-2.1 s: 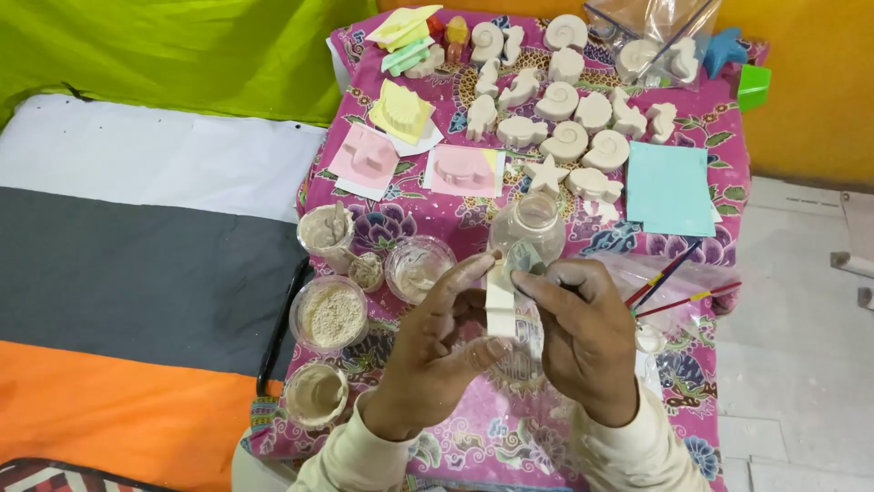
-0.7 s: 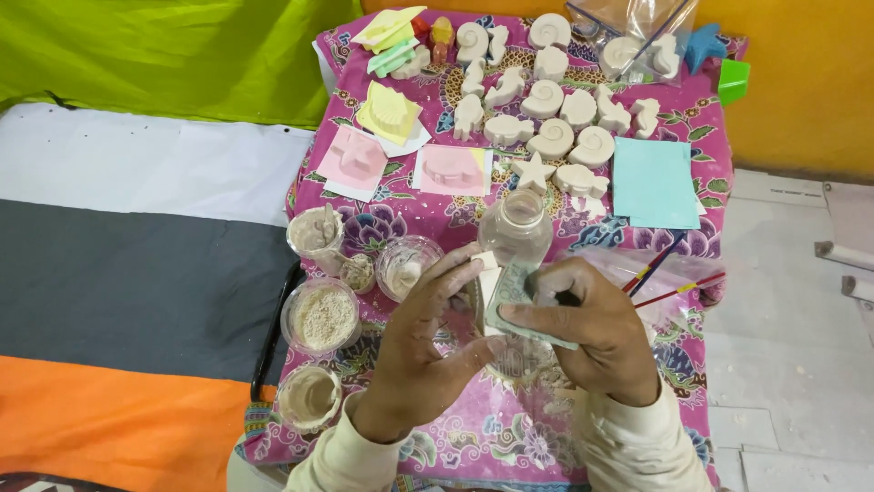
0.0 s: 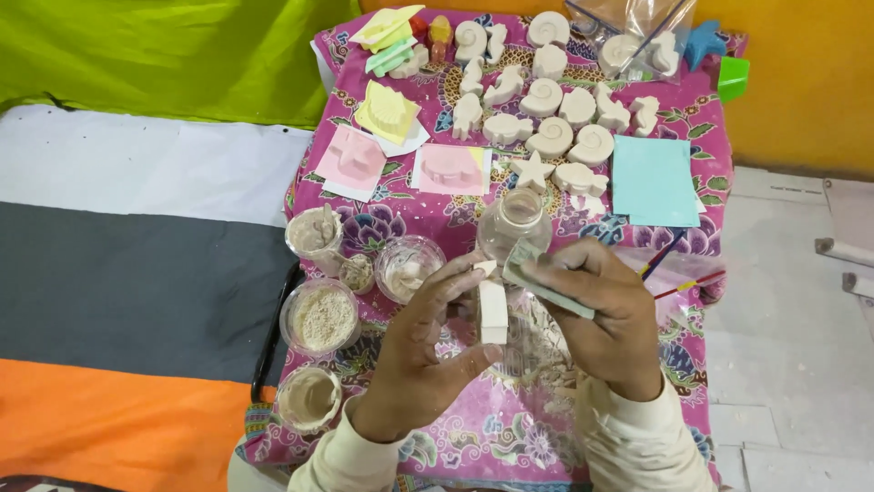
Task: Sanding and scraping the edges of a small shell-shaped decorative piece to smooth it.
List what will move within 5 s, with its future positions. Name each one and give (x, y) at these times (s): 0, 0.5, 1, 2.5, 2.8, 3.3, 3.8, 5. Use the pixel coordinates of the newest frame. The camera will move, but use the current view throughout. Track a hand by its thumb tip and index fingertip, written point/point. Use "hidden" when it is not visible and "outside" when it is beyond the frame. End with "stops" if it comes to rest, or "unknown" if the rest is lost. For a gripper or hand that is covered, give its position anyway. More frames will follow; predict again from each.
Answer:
white plaster scallop shell: (492, 303) (484, 303) (480, 298) (468, 321) (474, 307) (476, 307) (470, 307) (477, 314)
grey-green sandpaper piece: (538, 277) (528, 283) (593, 280) (558, 286) (551, 308) (556, 286) (544, 294) (531, 306)
left hand: (498, 356)/(486, 275) (491, 350)/(480, 269) (439, 313)/(471, 262) (459, 338)/(462, 283) (487, 334)/(472, 279) (486, 333)/(470, 279) (487, 330)/(465, 278) (503, 336)/(474, 281)
right hand: (538, 297)/(528, 267) (528, 309)/(512, 284) (575, 293)/(600, 274) (562, 304)/(582, 237) (571, 291)/(573, 281) (542, 302)/(543, 288) (537, 291)/(535, 293) (515, 299)/(516, 307)

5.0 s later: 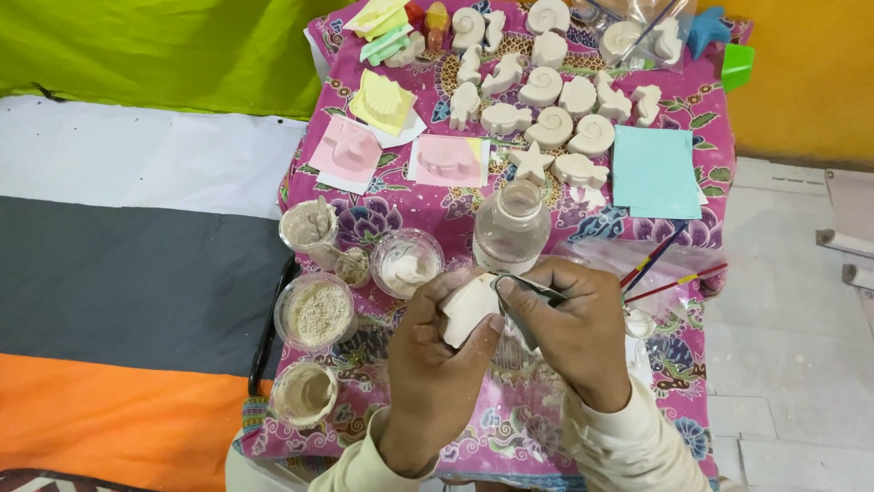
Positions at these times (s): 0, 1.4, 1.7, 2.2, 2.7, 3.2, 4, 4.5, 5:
white plaster scallop shell: (470, 307) (475, 316) (471, 316) (459, 306) (477, 303) (485, 299) (471, 304) (472, 307) (483, 321)
grey-green sandpaper piece: (524, 298) (538, 301) (533, 301) (546, 291) (543, 302) (559, 282) (539, 304) (536, 312) (536, 315)
left hand: (496, 329)/(467, 274) (502, 334)/(471, 286) (500, 336)/(471, 281) (486, 328)/(449, 280) (464, 317)/(460, 259) (483, 329)/(485, 274) (490, 324)/(470, 269) (492, 330)/(468, 275) (502, 345)/(492, 284)
right hand: (509, 291)/(510, 300) (513, 297)/(523, 302) (508, 296)/(523, 303) (528, 286)/(539, 296) (537, 293)/(542, 287) (540, 262)/(551, 273) (517, 300)/(520, 291) (515, 302)/(523, 300) (516, 306)/(523, 304)

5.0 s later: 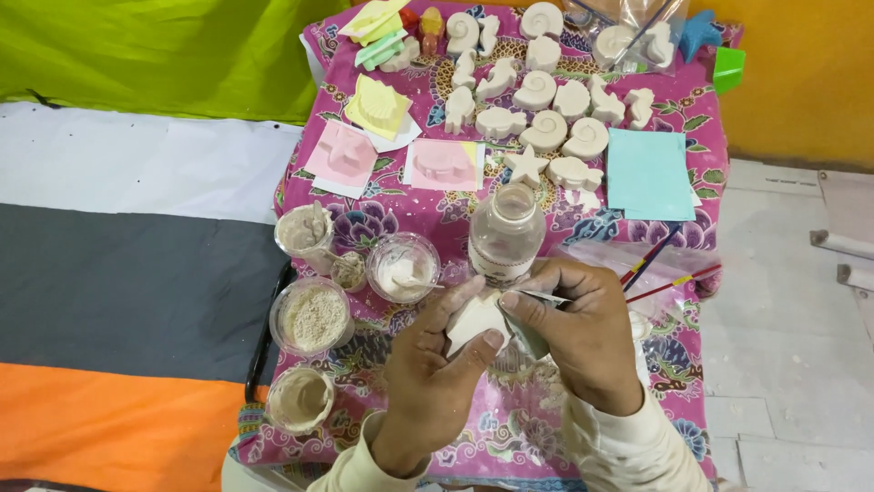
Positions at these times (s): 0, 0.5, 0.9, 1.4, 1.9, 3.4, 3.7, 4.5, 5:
white plaster scallop shell: (477, 321) (475, 326) (478, 335) (466, 325) (468, 324) (462, 303) (454, 306) (494, 303) (503, 300)
grey-green sandpaper piece: (530, 314) (529, 326) (539, 296) (535, 320) (539, 307) (559, 285) (568, 272) (609, 292) (628, 286)
left hand: (496, 345)/(485, 283) (485, 343)/(487, 279) (467, 335)/(478, 299) (470, 336)/(462, 294) (483, 338)/(478, 297) (483, 323)/(469, 287) (479, 327)/(450, 288) (499, 333)/(497, 294) (501, 332)/(494, 301)
right hand: (509, 305)/(517, 303) (506, 315)/(524, 316) (526, 289)/(540, 268) (515, 328)/(525, 310) (513, 307)/(528, 301) (547, 282)/(554, 263) (552, 286)/(573, 239) (616, 284)/(625, 268) (622, 291)/(651, 270)

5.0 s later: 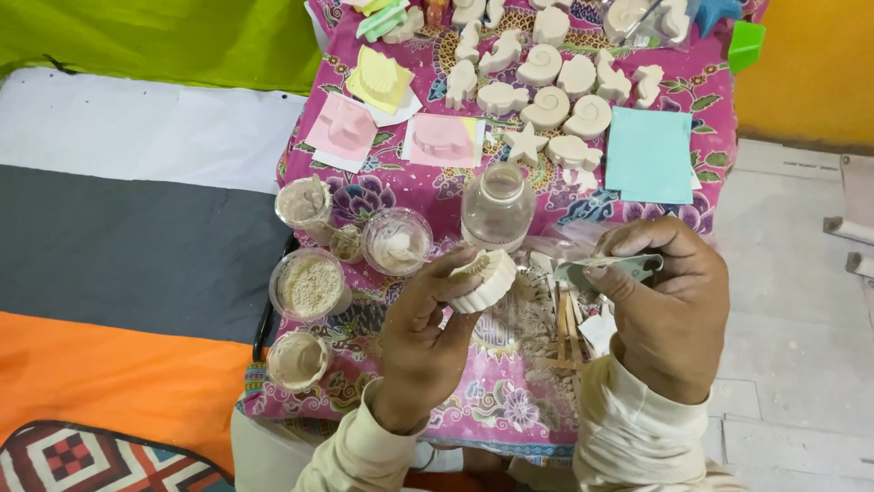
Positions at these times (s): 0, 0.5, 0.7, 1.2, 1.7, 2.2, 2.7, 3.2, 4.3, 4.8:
white plaster scallop shell: (483, 280) (488, 276) (490, 278) (497, 286) (506, 289) (503, 291) (508, 287) (502, 294) (503, 303) (496, 309)
grey-green sandpaper piece: (604, 271) (539, 290) (532, 301) (527, 291) (522, 310) (541, 279) (537, 306) (609, 262) (538, 279) (526, 296)
left hand: (481, 311)/(473, 280) (472, 305)/(464, 289) (480, 305)/(479, 260) (497, 314)/(490, 264) (501, 326)/(497, 263) (512, 316)/(496, 260) (491, 322)/(495, 267) (514, 317)/(494, 275) (485, 320)/(502, 258) (475, 314)/(498, 265)
right hand: (598, 275)/(626, 256) (538, 279)/(547, 268) (526, 288)/(540, 282) (529, 279)/(555, 282) (525, 301)/(555, 302) (544, 270)/(573, 281) (528, 298)/(560, 304) (620, 243)/(637, 252) (534, 263)/(550, 274) (521, 289)/(532, 291)

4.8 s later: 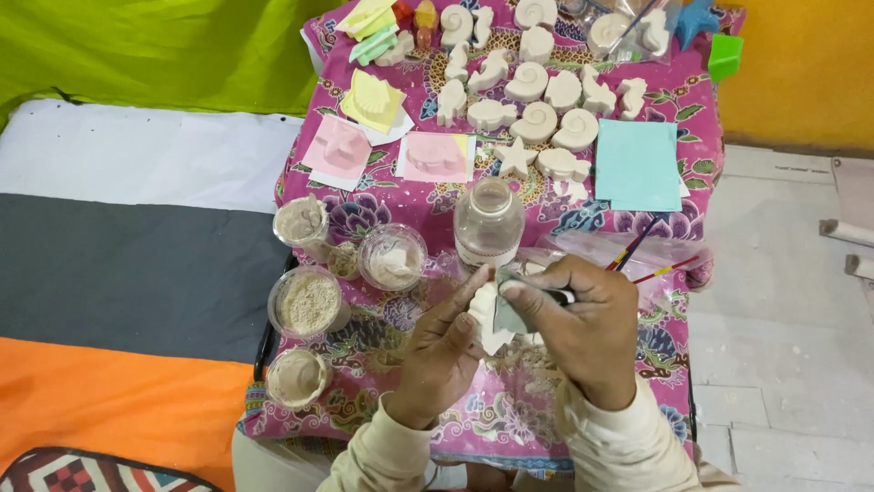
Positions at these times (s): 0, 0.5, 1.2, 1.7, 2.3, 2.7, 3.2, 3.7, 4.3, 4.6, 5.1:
white plaster scallop shell: (488, 314) (486, 313) (491, 312) (494, 313) (494, 302) (485, 296) (477, 286) (475, 285) (481, 285) (469, 295) (457, 296)
grey-green sandpaper piece: (515, 301) (503, 324) (513, 309) (521, 290) (573, 260) (516, 293) (498, 302) (500, 290) (497, 303) (534, 271) (491, 308)
left hand: (467, 320)/(489, 272) (471, 322)/(492, 273) (479, 324)/(491, 273) (482, 320)/(494, 270) (461, 309)/(486, 253) (466, 307)/(484, 252) (464, 310)/(478, 253) (466, 307)/(475, 254) (469, 315)/(470, 259) (431, 299)/(468, 249) (450, 308)/(456, 254)
right hand: (509, 294)/(521, 296) (498, 314)/(508, 310) (512, 297)/(521, 297) (516, 280)/(527, 282) (573, 251)/(589, 246) (513, 278)/(521, 280) (495, 282)/(507, 294) (500, 271)/(510, 281) (494, 292)/(507, 299) (532, 259)/(535, 236) (488, 292)/(492, 288)

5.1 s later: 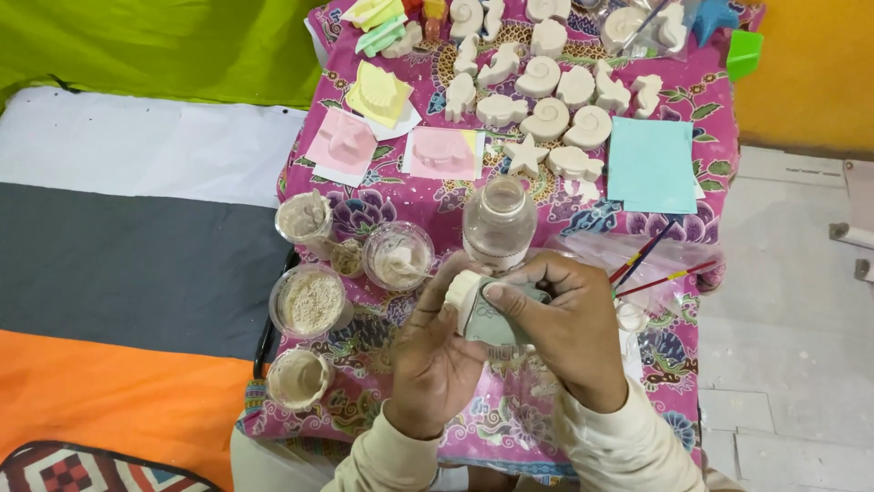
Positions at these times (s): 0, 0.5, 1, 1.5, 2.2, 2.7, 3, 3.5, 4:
white plaster scallop shell: (463, 299) (468, 300) (472, 301) (483, 296) (483, 309) (497, 309) (497, 309) (485, 303) (478, 301)
grey-green sandpaper piece: (497, 313) (499, 309) (504, 318) (510, 341) (557, 269) (620, 248) (608, 254) (592, 292) (562, 277)
left hand: (455, 312)/(462, 255) (459, 318)/(465, 264) (471, 322)/(475, 265) (479, 325)/(476, 264) (450, 301)/(486, 255) (480, 331)/(491, 258) (513, 356)/(485, 272) (504, 353)/(469, 271) (494, 345)/(466, 262)
right hand: (495, 296)/(499, 292) (499, 285)/(502, 289) (500, 296)/(511, 303) (496, 321)/(510, 328) (568, 259)/(591, 229) (606, 255)/(614, 241) (596, 270)/(590, 251) (575, 320)/(598, 323) (557, 296)/(556, 281)

